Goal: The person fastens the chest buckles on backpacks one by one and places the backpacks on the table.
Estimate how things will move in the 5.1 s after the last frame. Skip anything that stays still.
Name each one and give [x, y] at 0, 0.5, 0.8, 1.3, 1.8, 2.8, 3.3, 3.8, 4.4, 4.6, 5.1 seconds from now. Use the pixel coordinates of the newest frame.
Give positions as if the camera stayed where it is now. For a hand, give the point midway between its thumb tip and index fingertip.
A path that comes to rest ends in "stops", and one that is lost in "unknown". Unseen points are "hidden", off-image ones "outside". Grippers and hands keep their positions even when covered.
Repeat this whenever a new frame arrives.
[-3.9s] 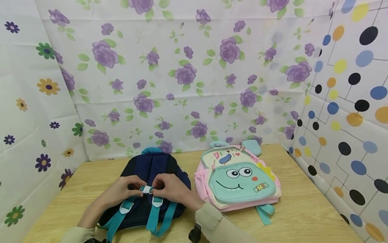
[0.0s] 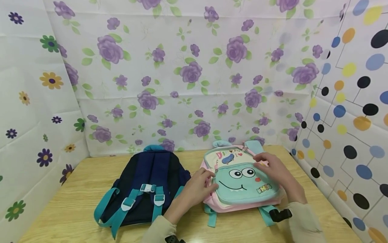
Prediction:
pink backpack with mint cartoon face: [241, 178] [241, 179] [241, 179] [242, 179] [242, 179] [245, 176] [250, 175] [256, 172] [263, 168] [265, 167] [268, 165]
left hand: [214, 179] [215, 180] [215, 180] [216, 181] [216, 182] [218, 183] [223, 183] [229, 184] [236, 182] [238, 183] [242, 183]
right hand: [250, 160] [257, 160] [258, 162] [258, 163] [257, 164] [259, 156] [263, 152] [268, 149] [274, 141] [274, 139] [272, 132]

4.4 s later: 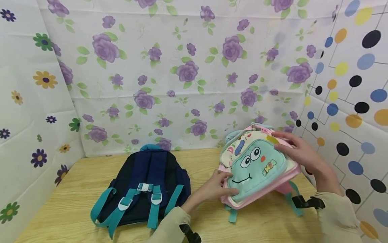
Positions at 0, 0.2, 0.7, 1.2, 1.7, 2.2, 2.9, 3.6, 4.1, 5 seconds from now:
pink backpack with mint cartoon face: [259, 166] [261, 165] [264, 163] [265, 162] [266, 161] [268, 161] [266, 163] [265, 163] [260, 164] [246, 165]
left hand: [232, 180] [235, 181] [239, 180] [241, 180] [247, 181] [257, 184] [248, 177] [239, 167] [230, 161] [218, 156]
right hand: [270, 139] [269, 137] [268, 131] [265, 128] [262, 127] [258, 127] [255, 128] [251, 129] [244, 129] [224, 137]

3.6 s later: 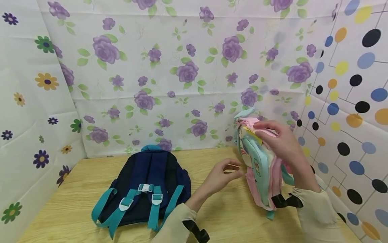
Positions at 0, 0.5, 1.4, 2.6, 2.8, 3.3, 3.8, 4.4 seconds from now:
pink backpack with mint cartoon face: [264, 163] [260, 164] [246, 165] [239, 171] [237, 172] [235, 173] [234, 176] [234, 177]
left hand: [239, 167] [230, 161] [218, 156] [203, 166] [200, 169] [199, 171] [197, 170] [206, 171]
right hand: [250, 129] [244, 129] [224, 137] [201, 160] [198, 164] [198, 168] [206, 169] [215, 167]

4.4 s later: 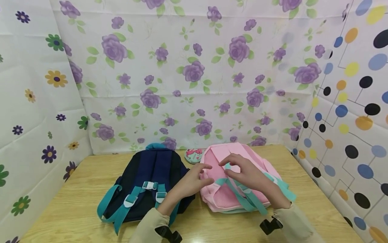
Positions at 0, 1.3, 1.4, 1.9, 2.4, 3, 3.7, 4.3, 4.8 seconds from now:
left hand: [211, 171] [230, 169] [232, 170] [238, 170] [239, 170] [243, 172] [241, 176] stops
right hand: [220, 167] [238, 164] [240, 164] [248, 166] [252, 170] [252, 173] [252, 174] [251, 174] [248, 177]

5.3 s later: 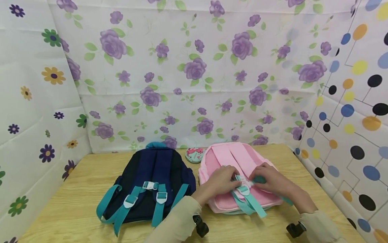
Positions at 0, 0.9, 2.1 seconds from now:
right hand: [248, 181] [247, 177] [244, 174]

